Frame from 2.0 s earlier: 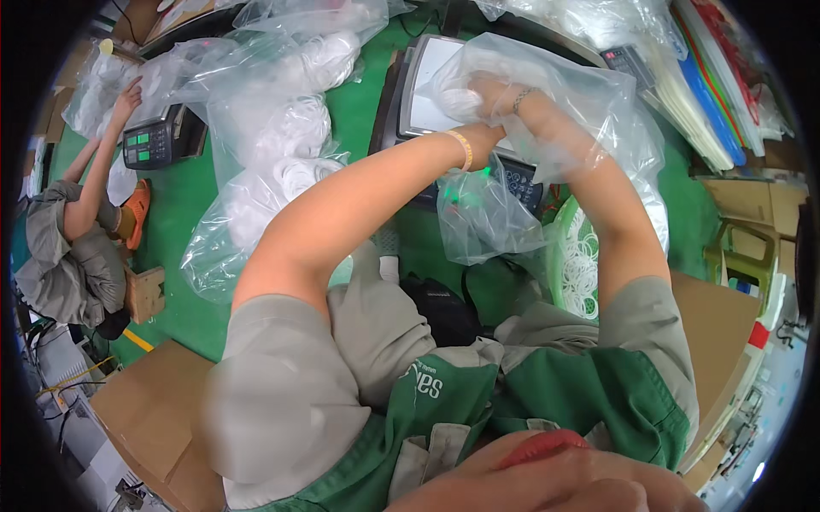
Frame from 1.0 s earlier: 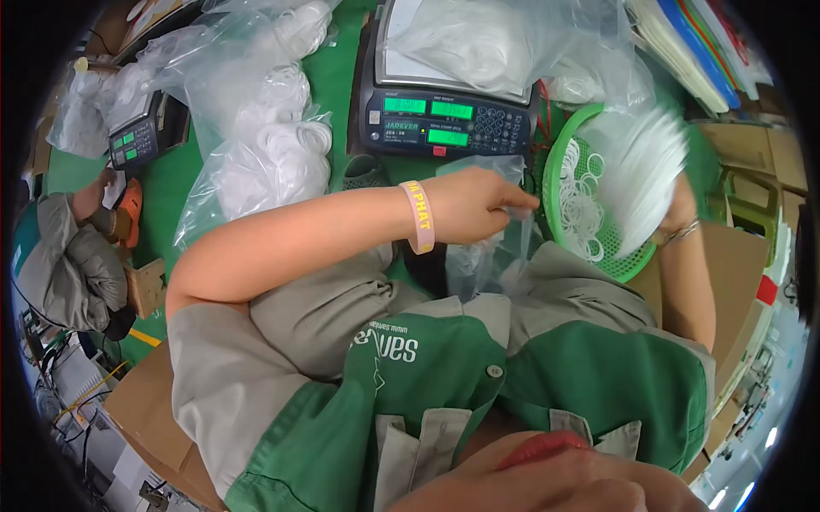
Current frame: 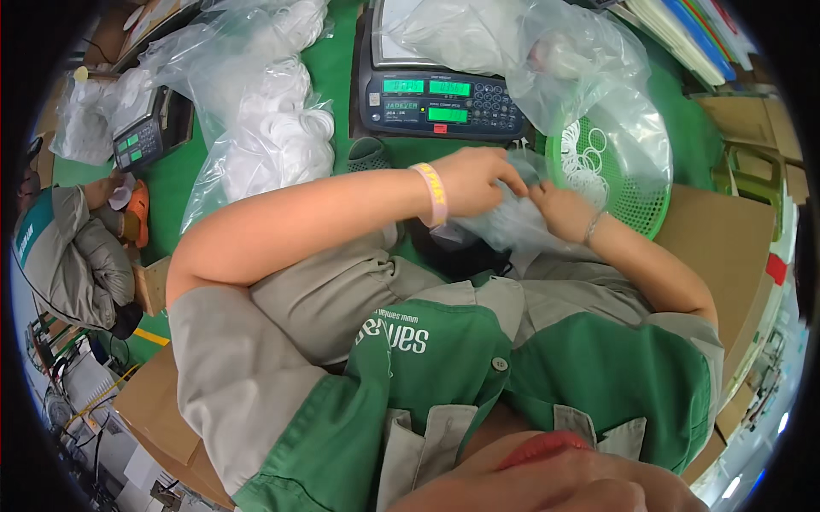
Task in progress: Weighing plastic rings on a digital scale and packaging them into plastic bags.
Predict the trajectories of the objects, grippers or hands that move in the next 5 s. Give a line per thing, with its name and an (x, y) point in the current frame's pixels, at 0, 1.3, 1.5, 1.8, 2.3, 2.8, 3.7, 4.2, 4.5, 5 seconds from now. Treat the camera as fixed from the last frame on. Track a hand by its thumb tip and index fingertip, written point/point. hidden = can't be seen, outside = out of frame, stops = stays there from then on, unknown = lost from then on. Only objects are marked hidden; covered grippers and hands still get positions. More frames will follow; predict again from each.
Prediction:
clear plastic bag of white rings: (474, 32) (474, 32) (474, 32) (474, 32) (465, 19) (481, 8) (459, 26) stops
clear plastic bag of white rings: (506, 218) (484, 202) (488, 199) (495, 199) (489, 191) (492, 184) (545, 231) (535, 217) (519, 180) (522, 184)
small bunch of white rings: hidden hidden (528, 182) (582, 71) hidden hidden hidden hidden hidden hidden
small bunch of white rings: hidden hidden hidden hidden hidden hidden hidden hidden (527, 193) (555, 148)
left hand: (490, 193)/(524, 193) (463, 181)/(488, 154) (467, 182)/(497, 155) (469, 193)/(501, 166) (469, 188)/(498, 160) (473, 187)/(503, 158) (501, 229)/(559, 188) (480, 202)/(524, 164) (471, 167)/(500, 117) (464, 168)/(494, 120)
right hand: (545, 216)/(533, 201) (506, 194)/(500, 178) (536, 175)/(526, 176) (597, 81)/(582, 66) outside outside (511, 201)/(500, 199) (525, 214)/(519, 211) (534, 184)/(527, 193) (570, 140)/(567, 143)

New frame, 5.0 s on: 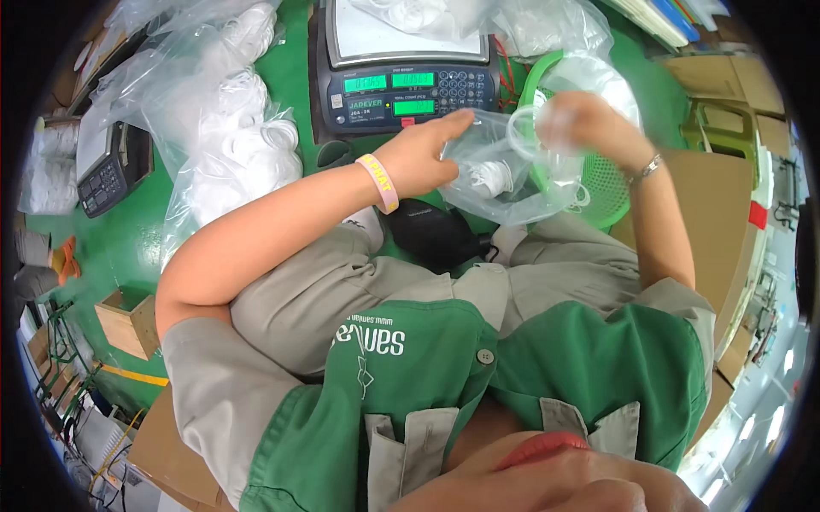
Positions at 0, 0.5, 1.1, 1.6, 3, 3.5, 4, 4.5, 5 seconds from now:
clear plastic bag of white rings: (429, 15) (429, 15) (429, 15) (477, 20) hidden hidden hidden hidden hidden
clear plastic bag of white rings: (506, 173) (514, 174) (504, 216) (505, 217) (523, 183) (538, 147) (531, 150) (537, 149) (558, 137)
handful of white rings: hidden hidden hidden hidden (581, 155) (523, 132) (544, 178) (558, 189) (559, 173)
left hand: (445, 162)/(470, 109) (450, 173)/(483, 122) (423, 45)/(434, 14) outside (456, 152)/(480, 140) (483, 113)/(512, 106) (471, 111)/(498, 106) (475, 111)/(504, 105) (512, 121)/(535, 80)
right hand: (551, 123)/(547, 126) outside (555, 214)/(553, 208) (555, 209)/(553, 203) (585, 117)/(577, 122) (528, 121)/(528, 100) (553, 179)/(559, 160) (562, 188)/(560, 184) (563, 170)/(567, 154)

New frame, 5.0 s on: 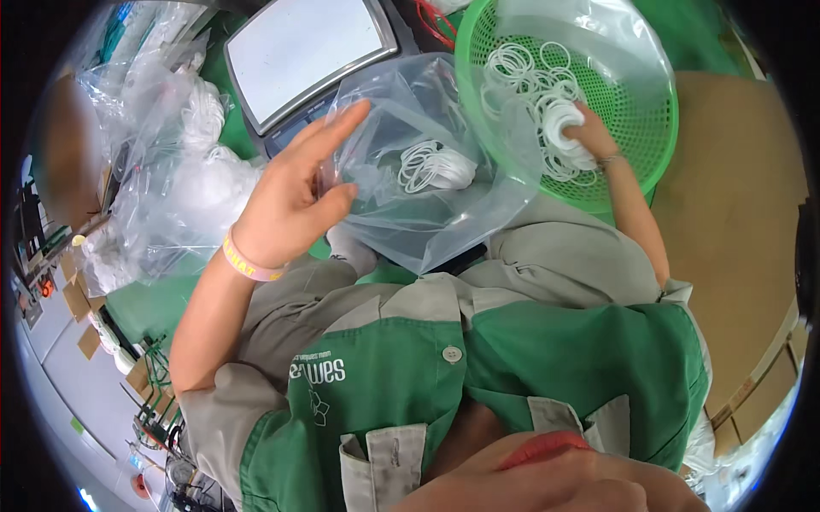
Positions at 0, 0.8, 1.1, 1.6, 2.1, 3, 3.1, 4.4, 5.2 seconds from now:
clear plastic bag of white rings: (429, 166) (448, 166) (428, 143) (415, 144) (439, 163) (229, 79) (229, 78) (277, 97) (263, 60)
handful of white rings: (564, 131) (430, 168) hidden hidden hidden hidden hidden hidden hidden
handful of white rings: hidden (542, 72) (533, 78) (515, 115) (497, 106) hidden hidden hidden hidden
left hand: (343, 194)/(362, 109) (373, 209)/(402, 100) (339, 192)/(353, 88) (326, 194)/(337, 94) (386, 192)/(387, 82) (120, 121)/(72, 93) (124, 118)/(75, 91) (145, 146)/(155, 118) (132, 118)/(122, 85)
right hand: (564, 129)/(567, 104) (467, 170)/(460, 161) (537, 65)/(547, 44) (526, 109)/(518, 89) (492, 123)/(470, 85) outside outside (441, 151)/(434, 146) (545, 134)/(536, 116)

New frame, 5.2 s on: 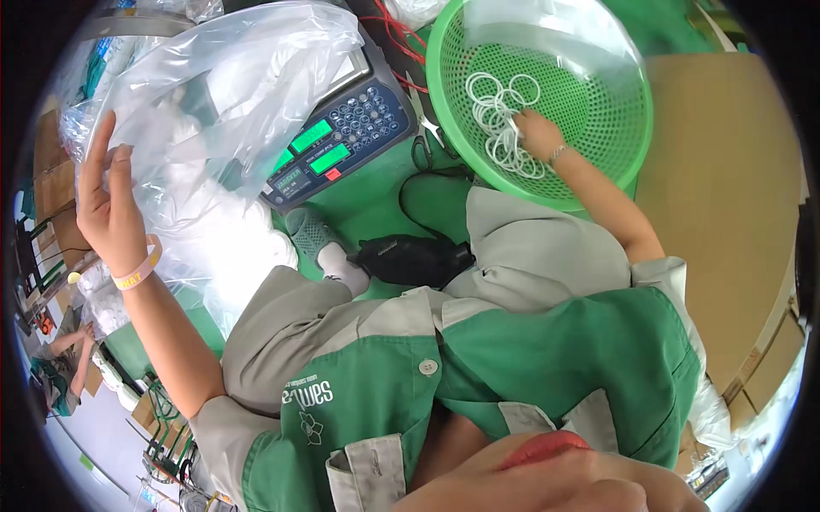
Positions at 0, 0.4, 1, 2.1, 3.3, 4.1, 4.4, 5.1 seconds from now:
clear plastic bag of white rings: (243, 90) (229, 78) (286, 73) (241, 84) (237, 93) (254, 65) (219, 76) (237, 51)
handful of white rings: (509, 134) (507, 142) outside hidden hidden hidden hidden hidden
small bunch of white rings: hidden hidden (480, 165) (520, 133) (540, 144) hidden hidden hidden
left hand: (122, 151)/(111, 118) (124, 163)/(95, 103) (179, 160)/(148, 68) (124, 161)/(100, 117) (123, 157)/(101, 115) unknown
right hand: (524, 139)/(513, 122) (510, 143)/(498, 130) outside (527, 120)/(524, 110) (549, 128)/(548, 124) outside unknown

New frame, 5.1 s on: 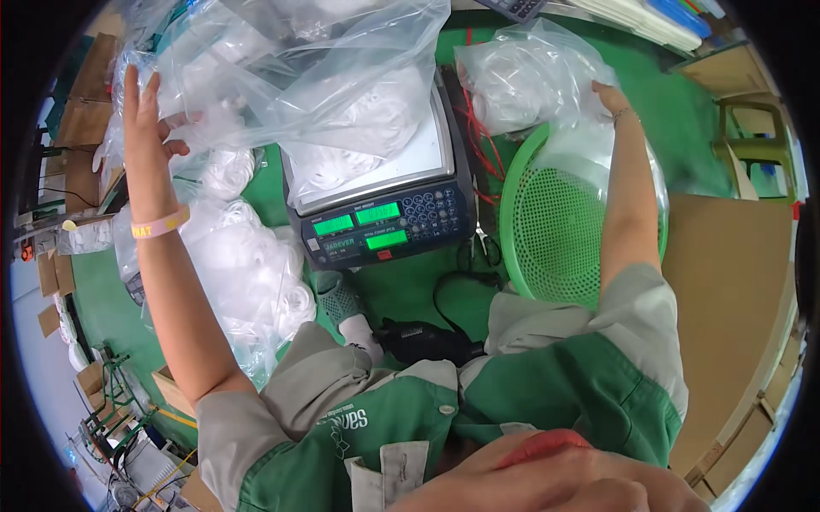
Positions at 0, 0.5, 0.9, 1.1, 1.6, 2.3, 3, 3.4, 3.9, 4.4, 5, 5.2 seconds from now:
clear plastic bag of white rings: (340, 96) (345, 114) (307, 248) (307, 248) (307, 248) (307, 248) (307, 248) (307, 248) (307, 248) (342, 138) (331, 148) (307, 184)
clear plastic bag of white rings: (557, 77) (646, 71) (645, 340) (518, 366) (452, 320) (476, 295) (488, 305) (493, 314) (469, 342) (456, 341) stops
large handful of white rings: hidden hidden hidden hidden hidden hidden hidden hidden (473, 296) (535, 327) (349, 126) hidden

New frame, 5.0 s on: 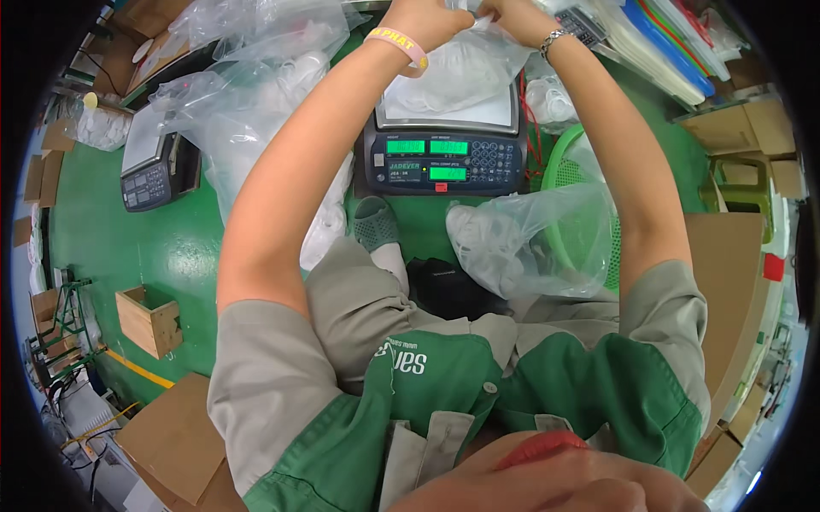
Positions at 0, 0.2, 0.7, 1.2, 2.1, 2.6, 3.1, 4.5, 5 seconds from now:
clear plastic bag of white rings: (455, 67) (447, 73) (448, 95) (482, 96) (469, 104) (458, 111) (441, 75) (449, 62) (443, 69)
clear plastic bag of white rings: (525, 241) (525, 241) (525, 241) (525, 241) (525, 241) (509, 256) (526, 262) (518, 248) (518, 248)
left hand: (464, 14)/outside (450, 12)/outside (478, 23)/outside (478, 43)/outside unknown
right hand: (489, 23)/(483, 15) outside (654, 85)/(643, 68) (501, 76)/(502, 73) (562, 220)/(556, 227) (477, 244)/(482, 226) (497, 245)/(489, 232) outside outside

